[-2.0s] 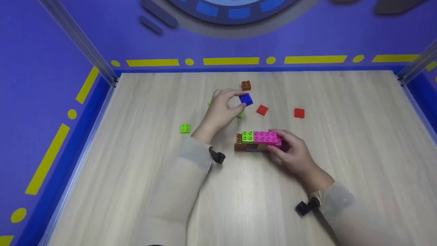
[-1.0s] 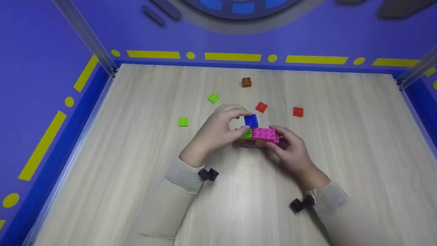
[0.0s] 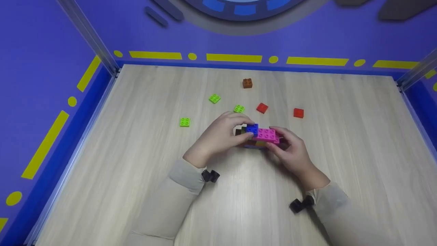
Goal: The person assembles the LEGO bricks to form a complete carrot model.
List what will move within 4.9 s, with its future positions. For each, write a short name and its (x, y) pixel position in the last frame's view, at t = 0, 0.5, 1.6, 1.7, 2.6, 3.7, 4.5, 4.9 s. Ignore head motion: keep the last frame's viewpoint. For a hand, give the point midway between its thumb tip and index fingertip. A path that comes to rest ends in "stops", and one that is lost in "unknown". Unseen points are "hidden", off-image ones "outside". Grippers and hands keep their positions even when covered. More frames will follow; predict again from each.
orange-brown square brick: (247, 83) (247, 83) (247, 83) (247, 83) (247, 83) (251, 89) (267, 99) (275, 113)
right hand: (271, 139) (271, 139) (271, 136) (274, 132) (266, 83) (253, 92) (270, 101) (277, 115)

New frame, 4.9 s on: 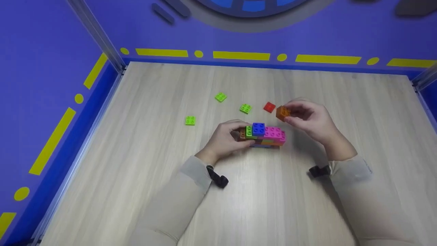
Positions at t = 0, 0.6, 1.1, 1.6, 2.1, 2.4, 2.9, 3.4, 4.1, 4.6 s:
orange-brown square brick: (283, 113) (280, 119) (274, 125) (271, 129) stops
lime green square plate: (190, 121) (190, 121) (190, 121) (190, 121) (190, 121) (190, 121) (190, 121) (190, 120) (191, 119) (197, 116)
left hand: (255, 137) (254, 136) (254, 136) (255, 136) (255, 136) (255, 136) (256, 135) (222, 120) (196, 121) (202, 120)
right hand: (286, 114) (284, 121) (277, 129) (274, 131) stops

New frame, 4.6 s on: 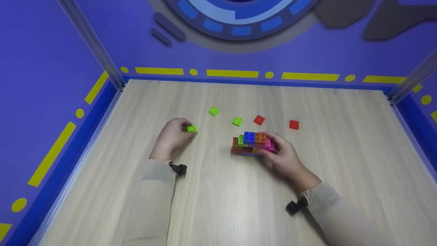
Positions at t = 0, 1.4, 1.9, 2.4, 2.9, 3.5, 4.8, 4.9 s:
lime green square plate: (192, 128) (240, 134) (243, 136) stops
left hand: (197, 132) (244, 137) (248, 139) (249, 139) (249, 139) (249, 139) (244, 143) (244, 144)
right hand: (262, 145) (262, 145) (262, 144) (262, 144) (262, 144) (262, 145) (285, 127) (291, 125)

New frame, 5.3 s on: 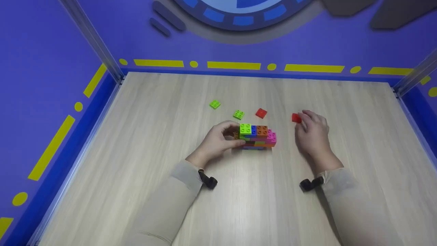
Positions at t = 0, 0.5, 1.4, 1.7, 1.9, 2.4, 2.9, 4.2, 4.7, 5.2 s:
red square plate: (296, 118) (292, 123) (279, 122) (275, 124) (273, 127) (269, 130) stops
left hand: (247, 138) (246, 137) (247, 137) (247, 137) (247, 137) (247, 137) (247, 137) (246, 137) (232, 122) (219, 111)
right hand: (300, 121) (294, 124) (280, 125) (276, 128) (273, 131) (269, 133) (268, 134) (265, 140) stops

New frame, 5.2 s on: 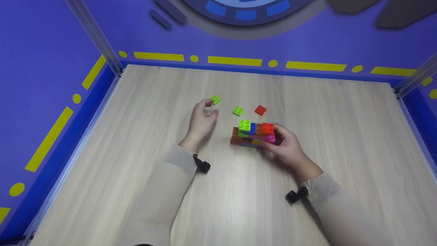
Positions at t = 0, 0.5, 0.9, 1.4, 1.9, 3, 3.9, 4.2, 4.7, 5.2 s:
lime green square plate: (214, 100) (214, 100) (214, 100) (217, 99) (233, 101) (256, 125) stops
left hand: (218, 107) (216, 102) (216, 103) (219, 103) (233, 105) (256, 128) stops

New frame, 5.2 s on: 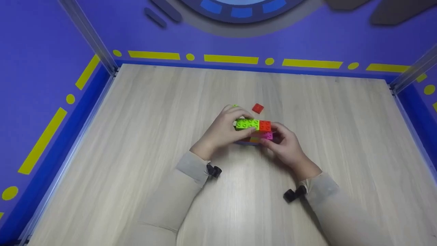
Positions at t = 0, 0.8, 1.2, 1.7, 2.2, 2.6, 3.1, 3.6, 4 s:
lime green square plate: (234, 107) (234, 107) (235, 112) (233, 115) (227, 109) (227, 109) (232, 115) (233, 118) (235, 119)
left hand: (256, 126) (236, 113) (235, 117) (235, 120) (232, 112) (232, 113) (236, 120) (238, 123) (240, 125)

